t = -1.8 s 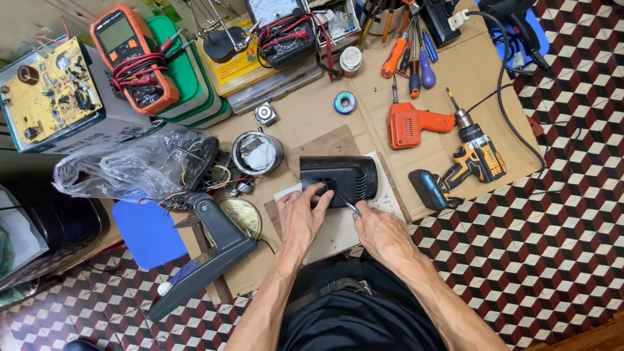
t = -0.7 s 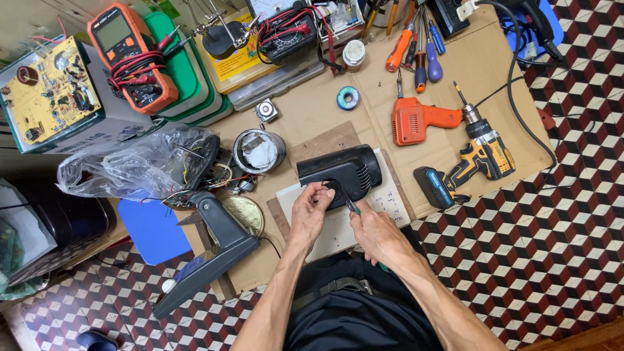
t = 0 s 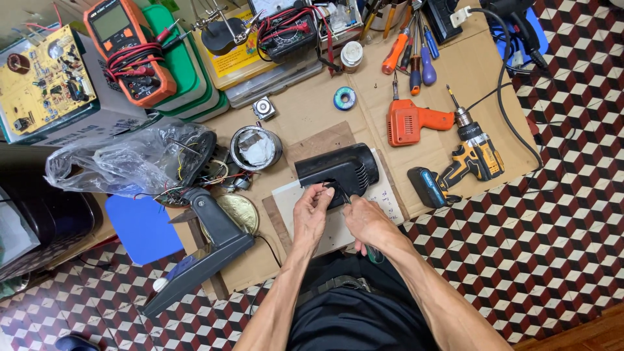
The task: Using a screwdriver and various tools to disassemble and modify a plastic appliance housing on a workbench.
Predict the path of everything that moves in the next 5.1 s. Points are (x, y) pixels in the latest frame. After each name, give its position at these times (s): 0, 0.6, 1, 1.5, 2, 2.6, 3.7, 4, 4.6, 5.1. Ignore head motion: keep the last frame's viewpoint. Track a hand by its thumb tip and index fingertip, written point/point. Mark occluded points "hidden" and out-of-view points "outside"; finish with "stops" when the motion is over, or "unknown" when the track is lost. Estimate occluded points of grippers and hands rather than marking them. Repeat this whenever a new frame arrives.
black plastic appliance housing: (339, 172) (341, 172) (337, 169) (336, 166) (330, 163) (323, 163) (303, 168) stops
green utility knife: (361, 230) (361, 231) (358, 228) (357, 226) (357, 222) (350, 201) (374, 217) (371, 221) (377, 222) (387, 210)
small black plastic cutout piece: hidden hidden hidden hidden hidden (336, 199) (281, 206) (295, 215) (319, 221) (327, 222)
left hand: (332, 191)/(332, 189) (334, 186)/(334, 185) (329, 182)/(331, 183) (329, 182)/(331, 185) (327, 181)/(329, 183) (327, 188)/(338, 195) (280, 208)/(287, 202) (294, 214)/(297, 209) (320, 226)/(321, 218) (328, 226)/(326, 218)
right hand: (346, 205)/(351, 214) (346, 208)/(350, 215) (346, 209)/(344, 206) (346, 205)/(346, 203) (343, 203)/(346, 206) (346, 198)/(351, 199) (362, 216)/(360, 214) (360, 221)/(358, 216) (365, 224)/(369, 228) (374, 214)/(381, 221)

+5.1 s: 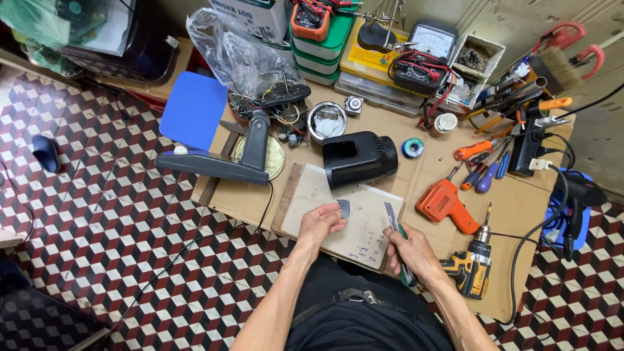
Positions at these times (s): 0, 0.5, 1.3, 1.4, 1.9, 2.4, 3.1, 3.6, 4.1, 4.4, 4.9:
black plastic appliance housing: (359, 159) (359, 159) (366, 156) (366, 155) (361, 161) (353, 181) (363, 189) (367, 184) stops
green utility knife: (399, 236) (436, 199) (415, 183) (412, 194) (408, 223) (386, 205) (392, 206) (389, 202) (390, 201) (389, 199) (391, 207)
small black plastic cutout piece: (343, 209) (381, 208) stops
left hand: (339, 213)/(340, 208) (310, 177)/(312, 180) (319, 160)/(323, 153) (315, 145)/(329, 141) (363, 181)/(336, 163) (368, 218)/(339, 195) (375, 166)/(353, 152) (375, 177)/(378, 153) stops
right hand: (387, 231)/(386, 241) (425, 191)/(421, 196) (396, 168)/(408, 174) (393, 182)/(397, 190) (411, 205)/(399, 212) (383, 204)/(383, 200) (392, 205)/(391, 199) (388, 202)/(387, 197) (388, 201)/(386, 197) (386, 199)/(387, 194) (386, 206)/(387, 202)

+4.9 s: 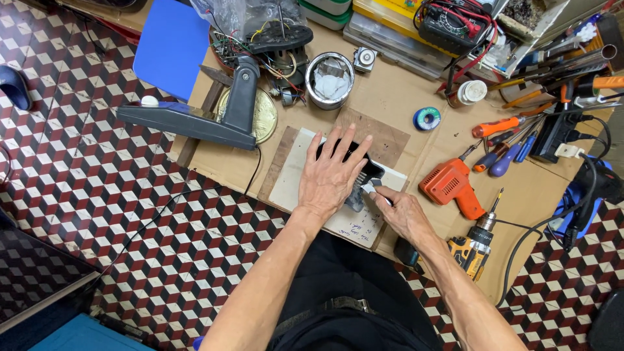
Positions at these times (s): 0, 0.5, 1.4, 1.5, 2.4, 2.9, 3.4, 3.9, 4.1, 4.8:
green utility knife: (380, 198) (380, 195) (375, 200) stops
right hand: (375, 197)/(376, 191) (373, 193)/(374, 188) (372, 200)/(364, 198) (370, 204)/(364, 212) (370, 204)/(362, 208) (370, 201)/(366, 206) (368, 202)/(361, 206) (369, 204)/(361, 210) (365, 200)/(361, 206) (372, 203)/(365, 200)

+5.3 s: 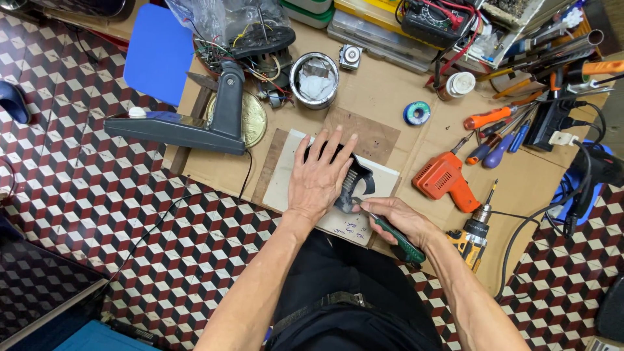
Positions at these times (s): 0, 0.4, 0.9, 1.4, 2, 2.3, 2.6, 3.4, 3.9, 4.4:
black plastic appliance housing: (349, 177) (345, 179) (347, 178) (349, 178) (350, 181) (360, 172) stops
green utility knife: (388, 228) (365, 217) (363, 217) (360, 209) (363, 226) (369, 220) (370, 207) (368, 207) (369, 206) (365, 200)
left hand: (349, 162)/(354, 134) (343, 163)/(345, 133) (335, 162)/(341, 132) (333, 165)/(343, 132) (334, 168)/(344, 135) (348, 161)/(341, 126) stops
right hand: (365, 203)/(354, 214) (366, 223)/(361, 207) (369, 229)/(360, 210) (365, 221)/(358, 205) (360, 228)/(363, 219) (365, 223)/(367, 214) (369, 216)/(374, 204) (367, 216)/(375, 202) (368, 218)/(376, 205) (367, 215)/(371, 203)

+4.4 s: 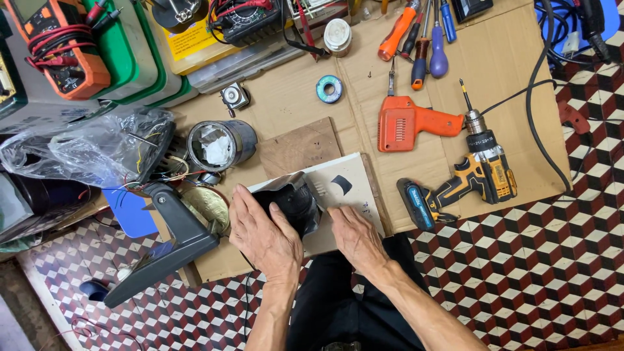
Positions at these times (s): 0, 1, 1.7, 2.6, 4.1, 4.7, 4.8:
black plastic appliance housing: (291, 203) (297, 227) (279, 262) (305, 232) (252, 226) (274, 223) (275, 223)
green utility knife: (326, 212) (369, 228) (367, 259) (362, 256) (304, 252) (325, 256) (318, 257)
left hand: (274, 205)/(239, 187) (263, 282)/(269, 255) (219, 313)/(207, 276) (264, 207)/(272, 214) (280, 268)/(274, 257) (304, 264)/(296, 252) (305, 265)/(299, 253)
right hand: (337, 223)/(332, 210) (341, 187)/(334, 188) (351, 243)/(343, 211) (337, 244)/(343, 225) (312, 269)/(313, 255) (334, 268)/(334, 257) (326, 267)/(324, 251)

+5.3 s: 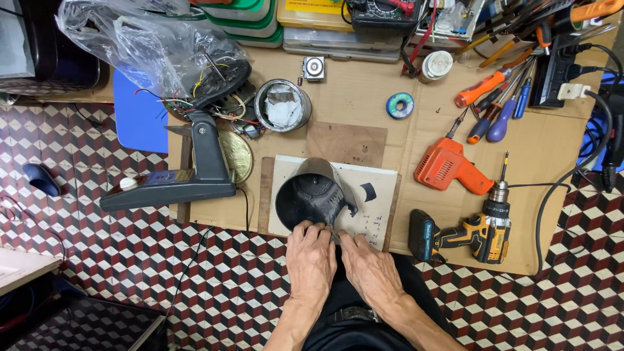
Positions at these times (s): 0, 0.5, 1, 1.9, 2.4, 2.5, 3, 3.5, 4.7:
green utility knife: (337, 237) (336, 234) (338, 233) (338, 230) (338, 228) (337, 228) (339, 224) (337, 227) (336, 228)
right hand: (345, 251)/(344, 235) (346, 247)/(345, 233) (348, 247)/(348, 236) (346, 243)/(344, 229) (347, 239)/(343, 225) (347, 242)/(343, 226) (347, 236)/(344, 223) (348, 241)/(344, 228) (344, 241)/(341, 228)

